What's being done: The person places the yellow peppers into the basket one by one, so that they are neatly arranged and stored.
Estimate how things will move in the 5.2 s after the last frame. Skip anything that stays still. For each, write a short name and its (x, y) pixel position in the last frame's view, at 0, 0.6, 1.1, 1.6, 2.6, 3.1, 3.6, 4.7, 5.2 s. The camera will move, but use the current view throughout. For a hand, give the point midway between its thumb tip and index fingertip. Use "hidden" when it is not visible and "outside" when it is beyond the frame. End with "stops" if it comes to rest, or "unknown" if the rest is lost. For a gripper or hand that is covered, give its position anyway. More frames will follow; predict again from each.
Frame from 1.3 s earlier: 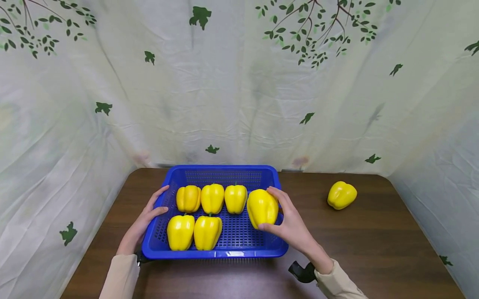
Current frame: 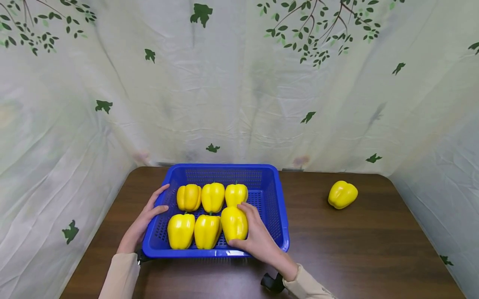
right hand: (226, 223) (225, 226) (228, 223) (233, 217) (284, 197) (306, 194) (323, 193) (335, 193) (334, 194)

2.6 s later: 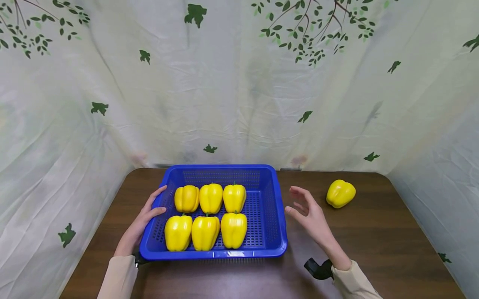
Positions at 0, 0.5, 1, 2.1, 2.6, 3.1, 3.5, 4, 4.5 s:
yellow bell pepper: (341, 194) (341, 194) (341, 194) (340, 193) (341, 192) (341, 193) (334, 192) (320, 189) (300, 188)
right hand: (282, 197) (304, 193) (321, 193) (333, 192) (332, 193) (332, 192) (326, 193) (314, 191) (295, 191)

